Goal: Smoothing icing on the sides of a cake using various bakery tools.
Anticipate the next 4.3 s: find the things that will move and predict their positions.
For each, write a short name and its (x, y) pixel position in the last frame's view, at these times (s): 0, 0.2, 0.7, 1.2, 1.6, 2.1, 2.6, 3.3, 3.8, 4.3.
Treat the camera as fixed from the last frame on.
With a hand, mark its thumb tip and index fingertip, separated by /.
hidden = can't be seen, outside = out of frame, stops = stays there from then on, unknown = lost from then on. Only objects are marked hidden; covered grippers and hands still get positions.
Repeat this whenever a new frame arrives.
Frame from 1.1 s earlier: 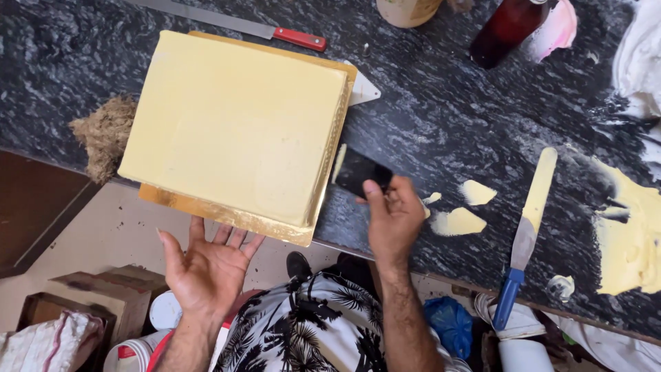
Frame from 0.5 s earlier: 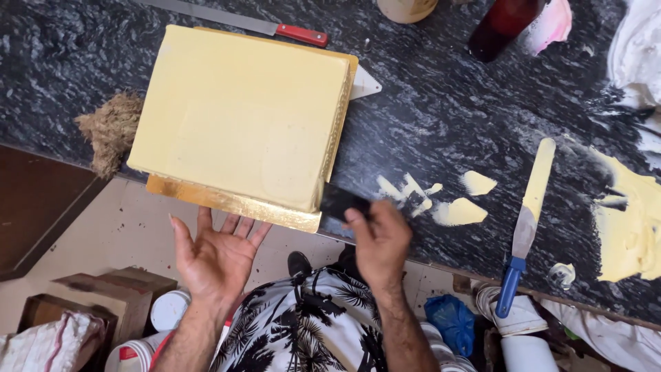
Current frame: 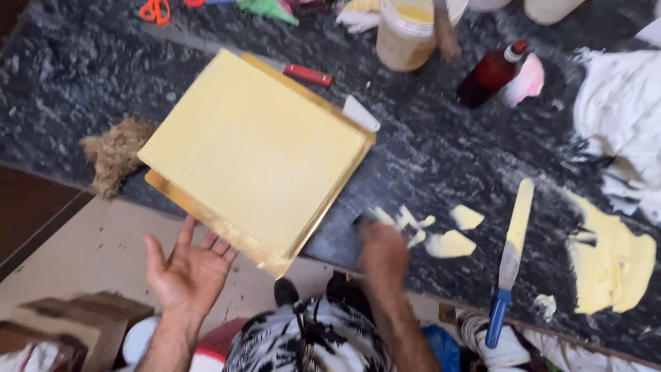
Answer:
yellow iced cake on gold board: (256, 160) (261, 156) (254, 150) (263, 150) (267, 147) (264, 150) (262, 152) (258, 155) (243, 156) (225, 161)
black comb icing scraper: (364, 223) (340, 218) (372, 115) (371, 112) (361, 133) (350, 159) (339, 192) (325, 233) (326, 254) (364, 210)
left hand: (146, 234)/(197, 220) (131, 248)/(181, 217) (164, 241)/(208, 211) (166, 236)/(212, 215) (170, 234)/(216, 212) (173, 236)/(216, 209) (172, 237)/(214, 208) (174, 239)/(212, 209) (162, 245)/(205, 208) (136, 242)/(189, 212)
right hand: (370, 229)/(366, 237) (347, 224)/(346, 219) (379, 136)/(378, 132) (368, 132)/(369, 127) (360, 152)/(361, 149) (349, 177)/(353, 177) (337, 207)/(342, 210) (327, 242)/(336, 245) (345, 252)/(355, 255) (375, 214)/(377, 206)

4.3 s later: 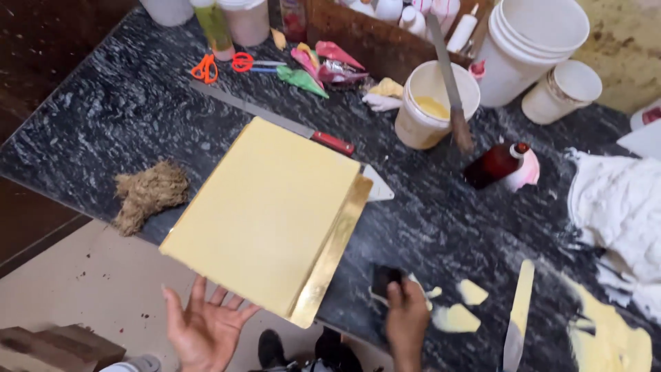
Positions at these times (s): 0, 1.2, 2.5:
yellow iced cake on gold board: (265, 219) (260, 199) (260, 199)
black comb icing scraper: (386, 281) (386, 194) (386, 194)
blue-handled palette knife: (515, 336) outside (391, 321)
brown fibre scrubbing wad: (150, 193) (170, 189) (263, 282)
left hand: (165, 289)/(213, 262) (180, 196)/(165, 183) (285, 254)/(268, 256)
right hand: (388, 284)/(390, 276) outside (404, 369)/(409, 343)

